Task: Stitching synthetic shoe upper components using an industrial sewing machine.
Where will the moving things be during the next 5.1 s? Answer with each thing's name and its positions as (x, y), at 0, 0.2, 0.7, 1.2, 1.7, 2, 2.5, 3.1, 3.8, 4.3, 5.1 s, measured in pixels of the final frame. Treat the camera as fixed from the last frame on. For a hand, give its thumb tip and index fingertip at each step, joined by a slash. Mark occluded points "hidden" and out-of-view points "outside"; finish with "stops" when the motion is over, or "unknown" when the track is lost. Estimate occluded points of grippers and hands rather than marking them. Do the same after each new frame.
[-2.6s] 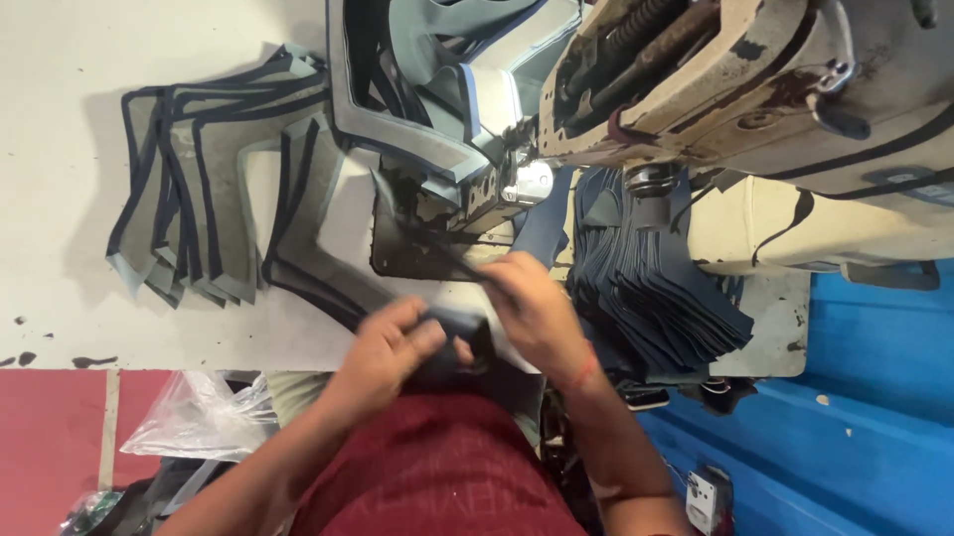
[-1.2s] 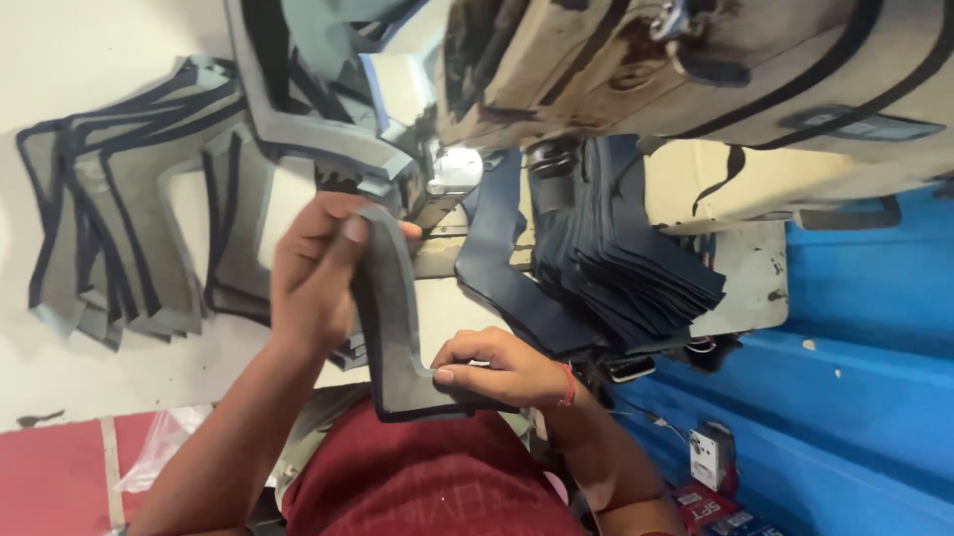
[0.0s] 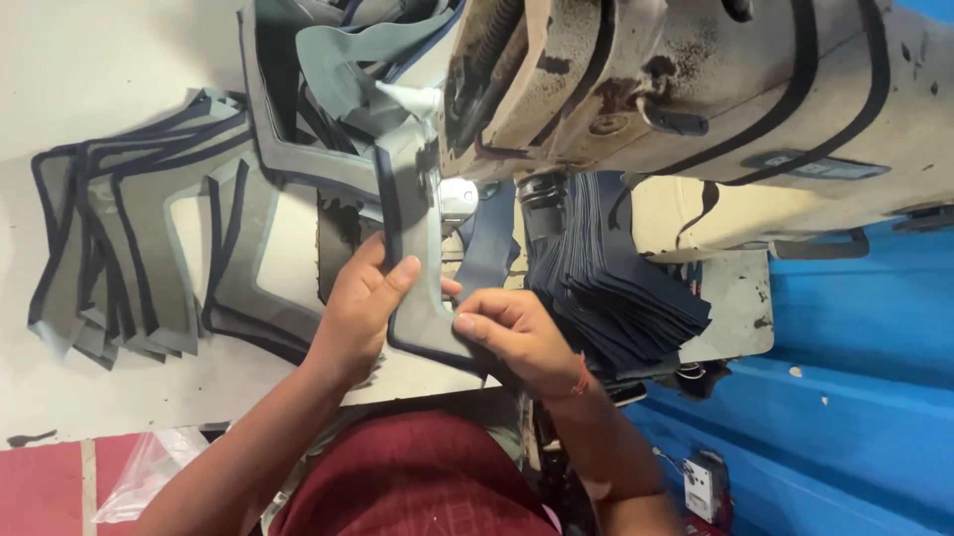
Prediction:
grey L-shaped shoe panel with navy trim: (419, 283) (425, 266) (431, 216) (414, 175) (409, 136) (399, 112) (394, 100) stops
grey L-shaped shoe panel with navy trim: (238, 280) (238, 280) (238, 280) (238, 280) (238, 280) (238, 280) (238, 280) (238, 280) (308, 297) (306, 302) (337, 311)
navy synthetic shoe piece: (484, 265) (484, 265) hidden hidden hidden (492, 255) (482, 275) (474, 301) (401, 467) (383, 451) (367, 313)
left hand: (411, 262)/(430, 235) (413, 292)/(414, 274) (405, 196)/(400, 183) (392, 272)/(392, 263) (392, 200)/(403, 198) (381, 143)/(379, 150) (412, 287)/(411, 289) (431, 317)/(436, 296) (409, 483)/(421, 480) (366, 464)/(383, 448) (313, 300)/(346, 289)
right hand: (460, 322)/(463, 336) (471, 290)/(463, 299) (460, 235)/(455, 248) (444, 236)/(433, 241) (445, 249)/(428, 264) (473, 298)/(481, 282) (476, 307)/(480, 301) (425, 359)/(427, 348) (355, 361)/(351, 323) (358, 356)/(348, 325) (413, 369)/(377, 345)

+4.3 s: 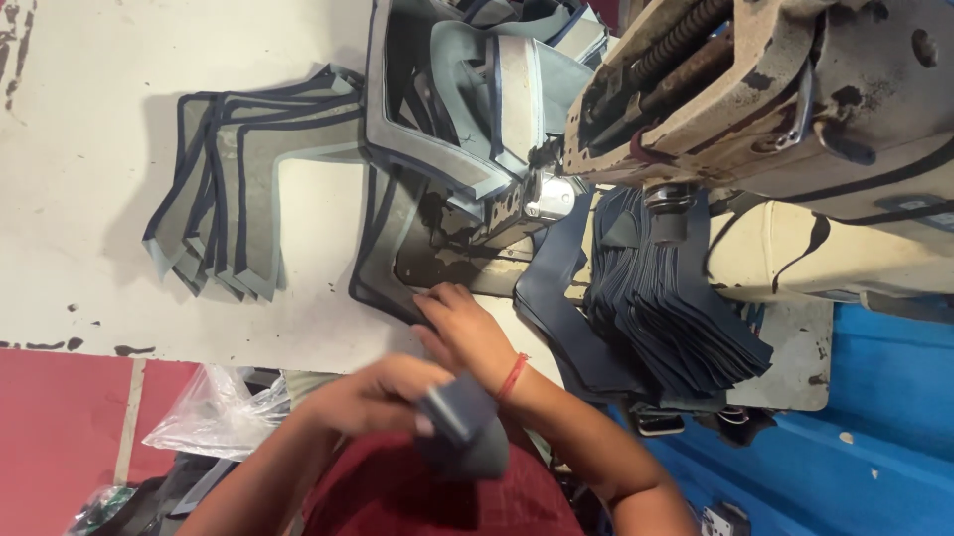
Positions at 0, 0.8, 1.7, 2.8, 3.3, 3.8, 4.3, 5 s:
grey L-shaped shoe panel with navy trim: (383, 271) (421, 284) (429, 300) (408, 284) (419, 289) (417, 293) (427, 291) (457, 345)
navy synthetic shoe piece: (465, 421) (459, 289) (401, 281) hidden hidden hidden hidden hidden
left hand: (428, 434)/(446, 423) (400, 268)/(430, 265) (380, 270)/(421, 261) (410, 290)/(424, 282) (409, 290)/(431, 266) (406, 303)/(427, 284) (417, 291)/(436, 273) (452, 235)/(468, 231)
right hand: (421, 333)/(417, 301) (482, 354)/(457, 323) (465, 349)/(452, 322) (453, 364)/(458, 310) (472, 357)/(468, 319) (457, 364)/(456, 299) (477, 331)/(470, 298) (495, 385)/(490, 382)

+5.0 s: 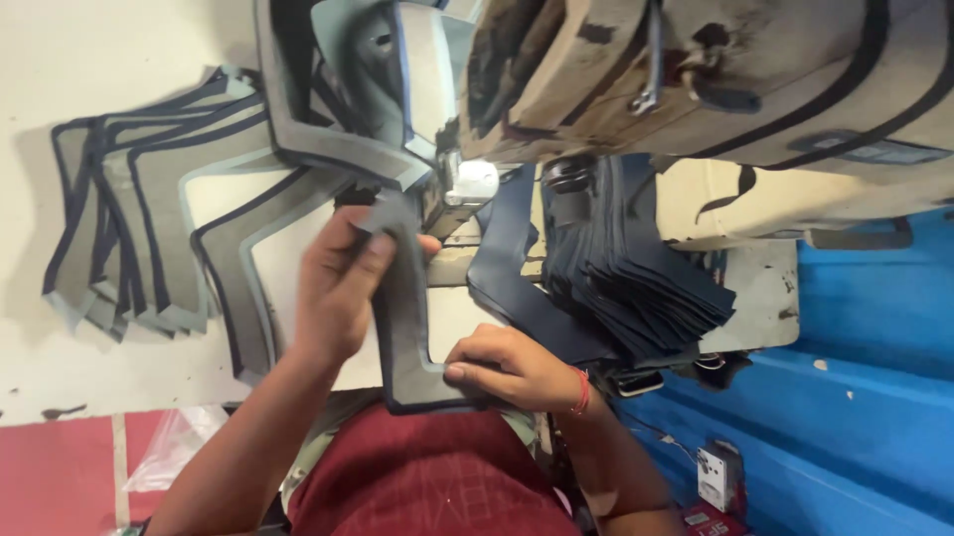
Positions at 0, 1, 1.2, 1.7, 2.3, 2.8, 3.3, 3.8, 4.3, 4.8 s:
grey L-shaped shoe panel with navy trim: (407, 342) (441, 289) (450, 264) (453, 174) (456, 165) (451, 98) (436, 47) (420, 46) stops
grey L-shaped shoe panel with navy trim: (224, 249) (224, 249) (224, 249) (224, 249) (224, 249) (224, 249) (224, 249) (224, 249) (224, 249) (234, 225)
navy synthetic shoe piece: (499, 277) (499, 277) (499, 277) (499, 277) (499, 277) (499, 277) (499, 277) (510, 232) (512, 262) (502, 452)
left hand: (380, 230)/(399, 223) (442, 241)/(461, 229) (456, 225)/(468, 202) (452, 216)/(444, 203) (432, 236)/(425, 230) (423, 198)/(421, 187) (417, 114)/(414, 112) (446, 277)/(452, 265) (486, 301)/(486, 268) (466, 480)/(490, 467)
right hand: (454, 377)/(450, 374) (481, 331)/(479, 344) (497, 300)/(493, 313) (511, 217)/(509, 226) (481, 224)/(468, 222) (480, 207)/(468, 222) (456, 229)/(441, 234) (476, 271)/(490, 261) (541, 273)/(543, 270) (253, 354)/(217, 324)

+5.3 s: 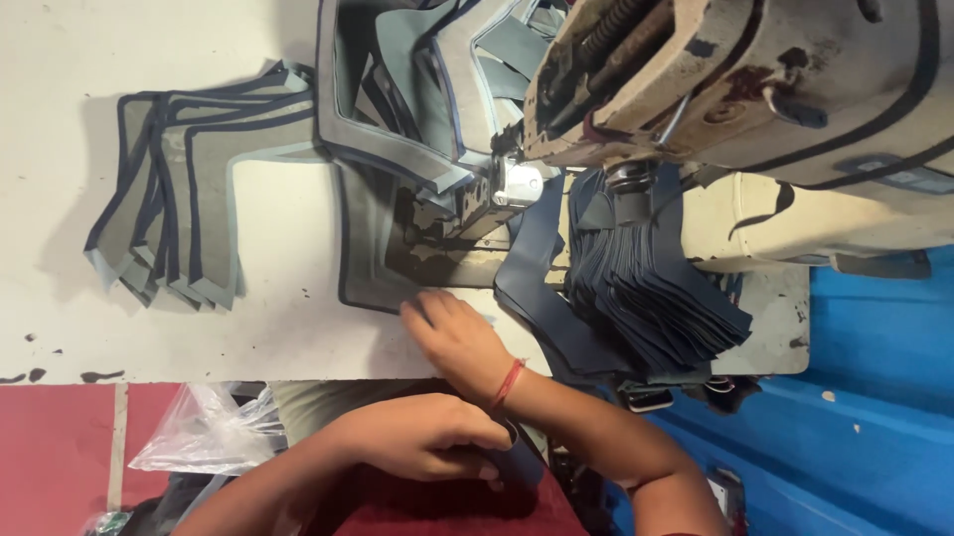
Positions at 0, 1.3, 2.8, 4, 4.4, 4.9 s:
grey L-shaped shoe panel with navy trim: (368, 268) (392, 266) (474, 296) (490, 193) (482, 152) (480, 105)
navy synthetic shoe piece: (516, 459) (316, 237) hidden hidden hidden hidden
left hand: (488, 475)/(477, 459) (384, 280)/(364, 231) (472, 254)/(488, 237) (464, 241)/(457, 230) (450, 205)/(452, 200) (454, 126)/(450, 125)
right hand: (429, 338)/(408, 304) (422, 310)/(421, 295) (496, 345)/(492, 360) (504, 215)/(495, 226) (506, 213)/(491, 223) (503, 217)/(478, 229)

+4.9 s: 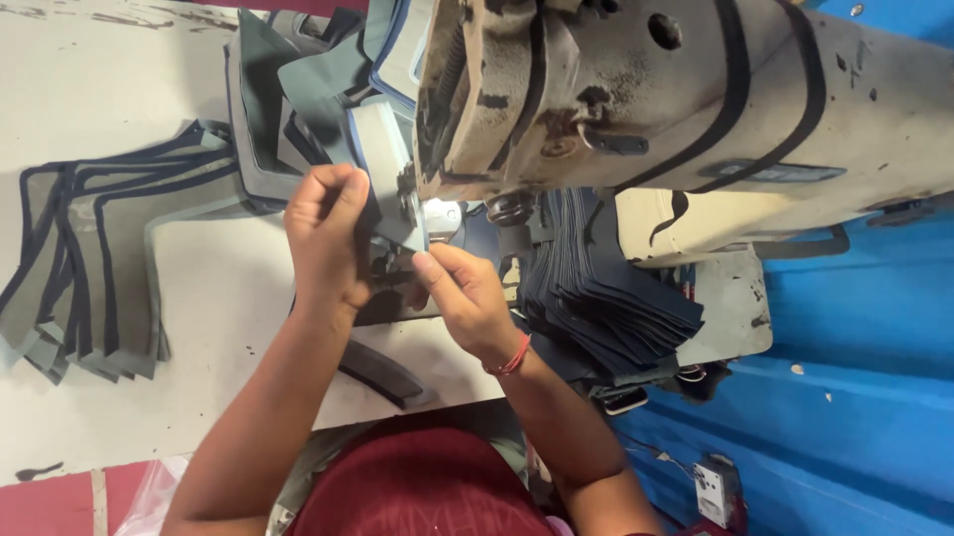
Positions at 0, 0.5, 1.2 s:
grey L-shaped shoe panel with navy trim: (382, 152) (375, 133) (375, 133)
navy synthetic shoe piece: (480, 238) (480, 238) (473, 297)
left hand: (356, 178)/(354, 176) (404, 330)/(410, 318) (445, 334)/(455, 307)
right hand: (420, 260)/(400, 274) (451, 336)/(460, 326) (466, 340)/(471, 333)

